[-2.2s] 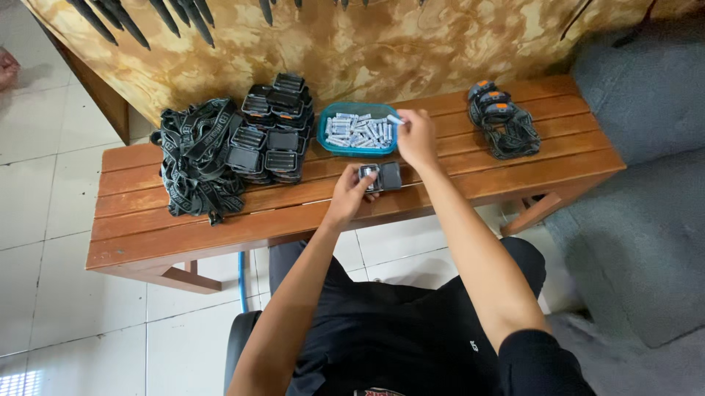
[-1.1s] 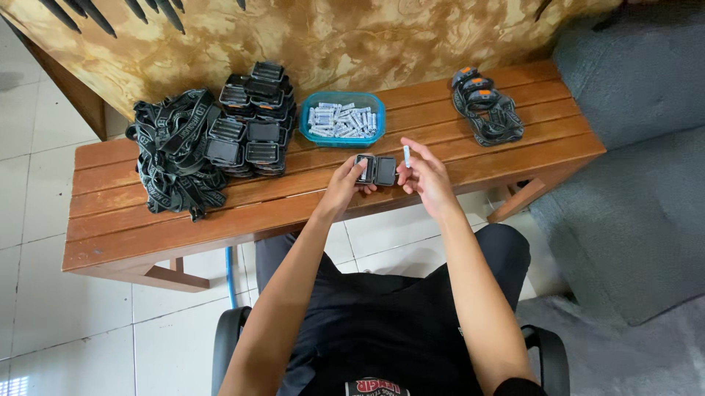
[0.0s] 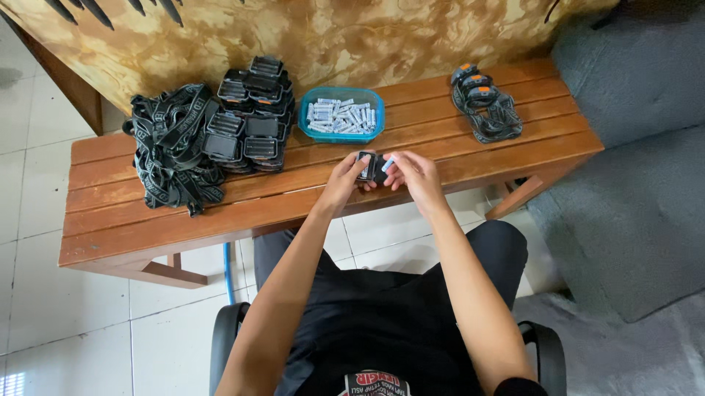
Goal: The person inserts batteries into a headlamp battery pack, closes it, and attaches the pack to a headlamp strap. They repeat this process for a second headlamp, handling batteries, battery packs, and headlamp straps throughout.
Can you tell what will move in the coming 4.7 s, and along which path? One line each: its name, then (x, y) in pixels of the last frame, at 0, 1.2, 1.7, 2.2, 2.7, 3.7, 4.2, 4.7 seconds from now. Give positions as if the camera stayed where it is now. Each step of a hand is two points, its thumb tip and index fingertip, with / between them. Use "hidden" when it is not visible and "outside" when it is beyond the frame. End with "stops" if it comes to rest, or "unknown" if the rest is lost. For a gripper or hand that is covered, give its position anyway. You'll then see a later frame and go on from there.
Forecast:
white AAA battery: (388, 165) (366, 169) (371, 167) (374, 167) (380, 166) hidden hidden hidden
left hand: (368, 157)/(374, 151) (364, 163)/(373, 158) (379, 172)/(379, 154) (380, 179)/(372, 161) (377, 166)/(377, 152) (340, 125)/(334, 122) (336, 124)/(322, 117) (359, 127)/(358, 126)
right hand: (395, 155)/(386, 156) (372, 170)/(368, 154) (382, 165)/(378, 160) (383, 166)/(383, 152) (384, 175)/(385, 156) (382, 166)/(399, 147) (389, 160)/(401, 148) (393, 156)/(400, 149)

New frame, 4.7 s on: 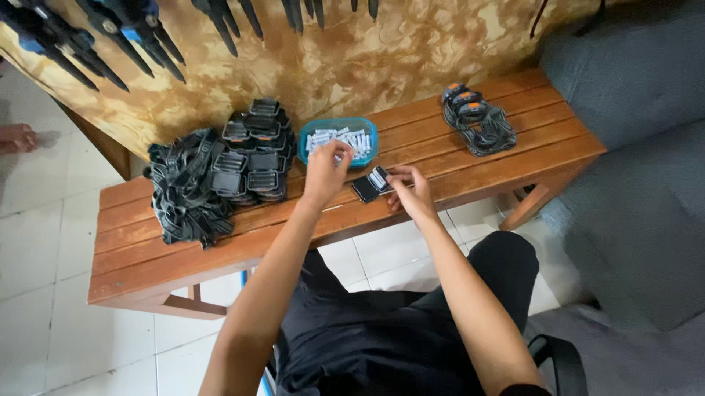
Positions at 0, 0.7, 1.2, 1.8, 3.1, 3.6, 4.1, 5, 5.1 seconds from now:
white AAA battery: (338, 157) (397, 179) (400, 179) (386, 184) (384, 181) (390, 181) (390, 183) (386, 187) (386, 187)
left hand: (352, 152)/(350, 151) (371, 186)/(360, 168) (388, 194)/(368, 172) (391, 201)/(378, 178) (387, 198)/(375, 177) (382, 192)/(369, 164) (380, 188)/(374, 168) (377, 178)/(373, 189) (374, 178)/(372, 188)
right hand: (387, 176)/(395, 169) (400, 184)/(402, 179) (407, 182)/(402, 174) (389, 188)/(389, 179) (387, 188)/(389, 178) (388, 190)/(386, 177) (387, 189)/(386, 180) (372, 192)/(371, 186) (372, 192)/(371, 184)

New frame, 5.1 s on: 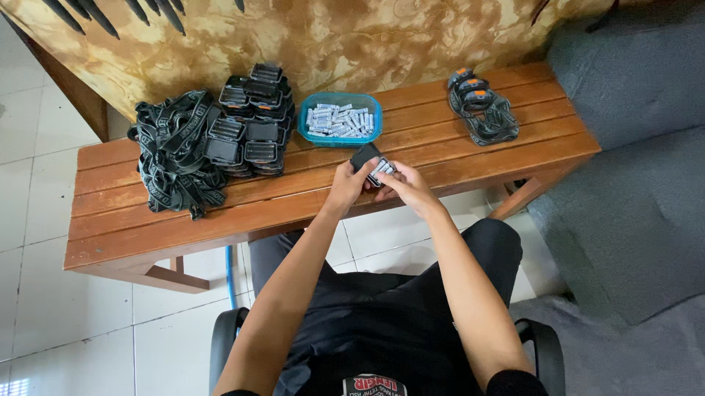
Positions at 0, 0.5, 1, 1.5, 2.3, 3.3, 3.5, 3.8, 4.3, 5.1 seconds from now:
right hand: (375, 174)/(374, 166) (376, 179)/(386, 151) (377, 179)/(381, 154) (379, 177)/(383, 152) (379, 179)/(381, 156) (382, 175)/(381, 155) (384, 177)/(391, 154) (380, 180)/(377, 174) (381, 177)/(385, 162) (379, 178)/(378, 165)

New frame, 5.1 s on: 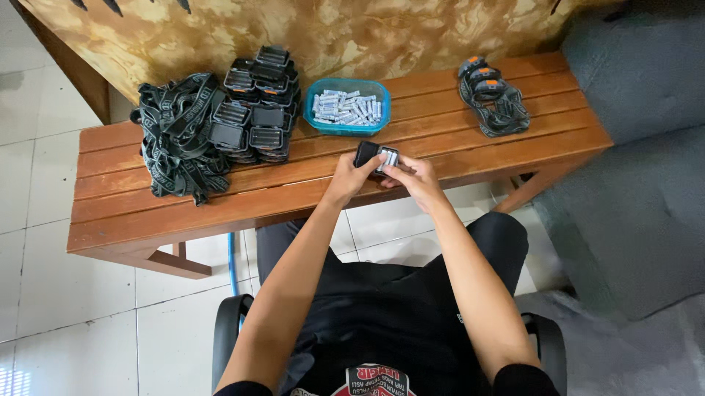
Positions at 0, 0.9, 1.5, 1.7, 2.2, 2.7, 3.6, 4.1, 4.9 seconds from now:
grey and black headlamp battery pack: (377, 158) (379, 158) (398, 145) (402, 149) (414, 168) (425, 185) (419, 182) (425, 190) (426, 163)
white AAA battery: (392, 161) (393, 162) (420, 150) (429, 154) (448, 171) (466, 187) (459, 183) (463, 191) (462, 167)
left hand: (385, 158)/(378, 166) (388, 155)/(381, 165) (414, 138)/(408, 145) (416, 147)/(406, 151) (439, 170)/(437, 158) (436, 184)/(445, 155) (433, 184)/(444, 157) (435, 193)/(440, 155) (422, 172)/(417, 107)
right hand: (385, 168)/(385, 154) (396, 159)/(387, 154) (419, 156)/(415, 131) (426, 160)/(422, 134) (437, 179)/(432, 148) (443, 198)/(442, 165) (447, 199)/(430, 152) (450, 208)/(458, 154) (440, 186)/(466, 133)

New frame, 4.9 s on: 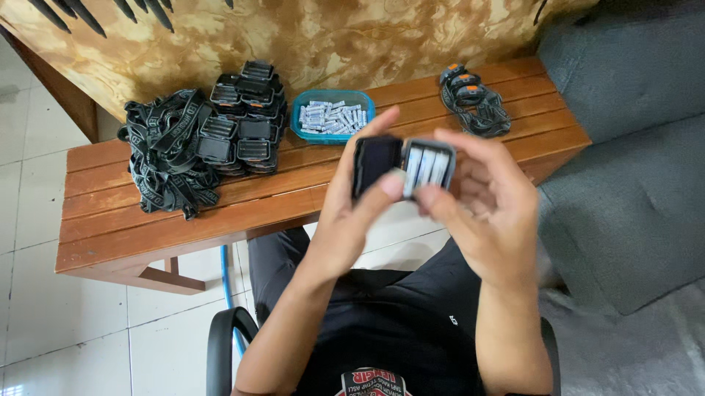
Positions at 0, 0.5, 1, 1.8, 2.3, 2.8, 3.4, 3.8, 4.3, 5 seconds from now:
grey and black headlamp battery pack: (404, 169) (393, 154) (388, 171) (376, 175) (400, 175) (457, 165) (461, 170) (445, 173) (451, 178) (504, 185)
black and grey headlamp strap: hidden hidden hidden hidden hidden hidden hidden (151, 137) (137, 95) (417, 191)
left hand: (399, 178)/(392, 116) (393, 167)/(387, 128) (369, 162)/(387, 141) (366, 173)/(382, 142) (372, 181)/(380, 144) (401, 195)/(411, 198) (256, 157)/(260, 155) (175, 139)/(169, 139) (124, 46)/(130, 43) (377, 208)/(382, 180)
right hand: (419, 191)/(441, 139) (405, 180)/(408, 124) (387, 202)/(410, 143) (387, 194)/(396, 163) (408, 188)/(414, 145) (442, 165)/(465, 135) (437, 171)/(465, 148) (417, 173)/(445, 146) (433, 179)/(445, 163) (467, 188)/(466, 181)

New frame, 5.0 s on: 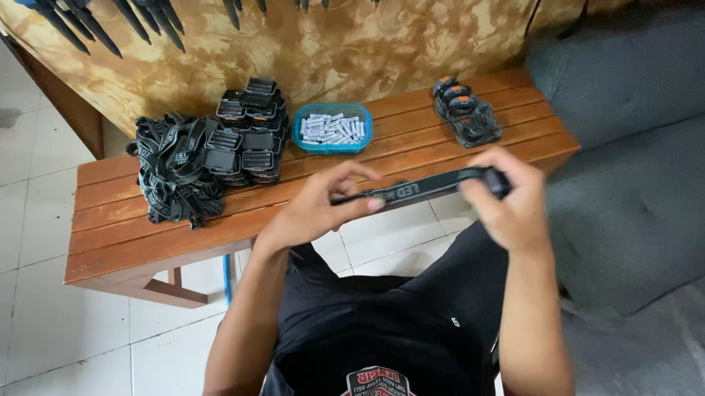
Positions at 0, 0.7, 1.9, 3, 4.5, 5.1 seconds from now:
grey and black headlamp battery pack: (495, 181) (461, 226) (476, 233) (491, 222) (438, 224) (383, 209)
black and grey headlamp strap: (413, 190) (384, 202) (403, 206) (384, 214) (437, 188) (450, 262)
left hand: (376, 206)/(379, 180) (398, 213)/(407, 188) (415, 218)/(422, 197) (419, 231)/(424, 186) (447, 246)/(436, 208) (350, 185)/(389, 196)
right hand: (460, 186)/(458, 179) (417, 236)/(422, 184) (444, 221)/(436, 188) (450, 231)/(451, 177) (440, 182)/(434, 187) (437, 218)/(415, 207)

